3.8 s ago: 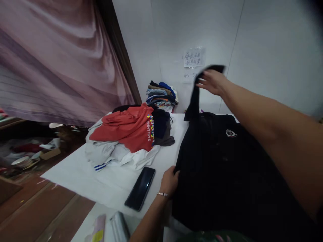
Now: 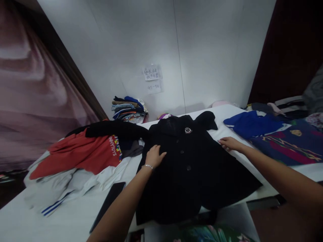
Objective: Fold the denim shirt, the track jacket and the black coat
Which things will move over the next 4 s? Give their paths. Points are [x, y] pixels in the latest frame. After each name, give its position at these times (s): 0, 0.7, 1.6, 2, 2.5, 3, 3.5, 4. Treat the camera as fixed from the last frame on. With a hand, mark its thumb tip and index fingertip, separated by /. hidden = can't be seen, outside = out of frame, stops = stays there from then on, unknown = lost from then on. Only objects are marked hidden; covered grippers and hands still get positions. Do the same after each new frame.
left hand: [164, 153]/[160, 147] [180, 148]/[175, 142] [180, 148]/[175, 142] [181, 148]/[176, 143] [181, 148]/[176, 143] [174, 150]/[170, 147] [155, 161]/[151, 157] [152, 175]/[145, 168]
right hand: [217, 141]/[218, 142] [211, 122]/[212, 120] [191, 126]/[194, 123] [189, 129]/[189, 125] [195, 141]/[195, 136] [202, 149]/[201, 143] [203, 149]/[201, 143] [189, 157]/[186, 147]

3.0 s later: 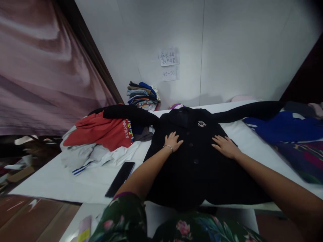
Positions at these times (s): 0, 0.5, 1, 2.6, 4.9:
black coat with chest badge: [196, 153] [194, 152] [192, 155] [188, 147] [203, 156]
left hand: [183, 141]/[178, 137] [163, 148]/[159, 144] [158, 161]/[153, 152] [114, 103]/[113, 102] [202, 156]/[202, 156]
right hand: [213, 145]/[212, 139] [213, 145]/[212, 139] [198, 151]/[196, 141] [184, 166]/[180, 155] [222, 65]/[217, 78]

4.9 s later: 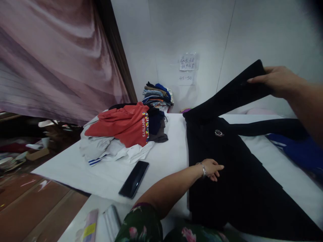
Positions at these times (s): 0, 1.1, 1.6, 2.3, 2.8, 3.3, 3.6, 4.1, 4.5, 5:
black coat with chest badge: [227, 168] [223, 156] [219, 154] [219, 155] [222, 160] [223, 163] [223, 164] [221, 161] [220, 163] [208, 163]
left hand: [223, 168]/[222, 168] [205, 128]/[203, 127] [190, 117]/[195, 121] [194, 121]/[188, 118] [202, 132]/[196, 128] [206, 142]/[198, 135] [202, 150]/[196, 142] [197, 160]/[189, 152] [192, 157]/[190, 154] [181, 159]/[177, 146]
right hand: [264, 74]/[254, 87] [265, 116]/[265, 111] [205, 182]/[196, 179] [202, 170]/[194, 162] [195, 181]/[191, 163] [194, 181]/[191, 163] [196, 180]/[192, 165] [202, 170]/[196, 167] [198, 167]/[192, 165] [191, 176]/[186, 175]

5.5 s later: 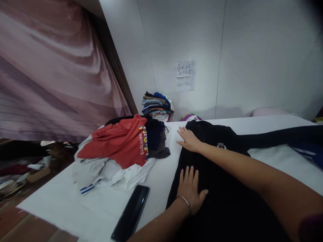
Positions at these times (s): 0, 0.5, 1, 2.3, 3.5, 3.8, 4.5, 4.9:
black coat with chest badge: [215, 176] [211, 168] [212, 174] [220, 189] [214, 180] [213, 179] [221, 185] [229, 192]
left hand: [208, 191]/[198, 171] [207, 192]/[199, 169] [205, 188]/[198, 169] [205, 189]/[196, 171] [199, 191]/[195, 174] [202, 192]/[196, 174] [205, 193]/[197, 175] [229, 198]/[220, 180]
right hand: [177, 142]/[176, 131] [185, 136]/[189, 132] [187, 146]/[189, 140] [248, 195]/[240, 178] unknown

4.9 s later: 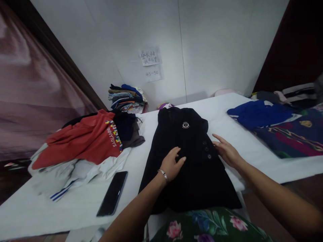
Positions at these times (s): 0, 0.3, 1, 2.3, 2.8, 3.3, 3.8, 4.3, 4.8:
black coat with chest badge: [187, 155] [185, 154] [185, 155] [171, 155] [169, 155] [171, 156] [172, 153] stops
left hand: [184, 157]/[180, 148] [189, 151]/[189, 152] [189, 140]/[189, 142] [128, 98]/[126, 93] [131, 105]/[129, 97] [137, 124]/[133, 122] [186, 155]/[185, 146] stops
right hand: [215, 143]/[211, 135] [213, 149]/[211, 137] [205, 157]/[201, 150] [178, 174]/[170, 163] [187, 194]/[172, 190] [181, 190]/[173, 188] [183, 165]/[178, 166] [181, 131]/[180, 130] [180, 133]/[180, 134]

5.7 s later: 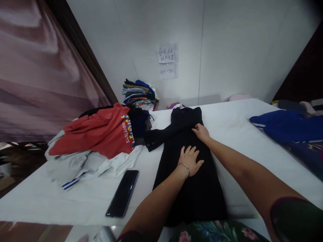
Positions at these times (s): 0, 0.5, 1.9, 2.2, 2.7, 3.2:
right hand: [193, 129]/[195, 129] [196, 129]/[195, 129] [200, 128]/[199, 130] [207, 128]/[207, 131] unknown

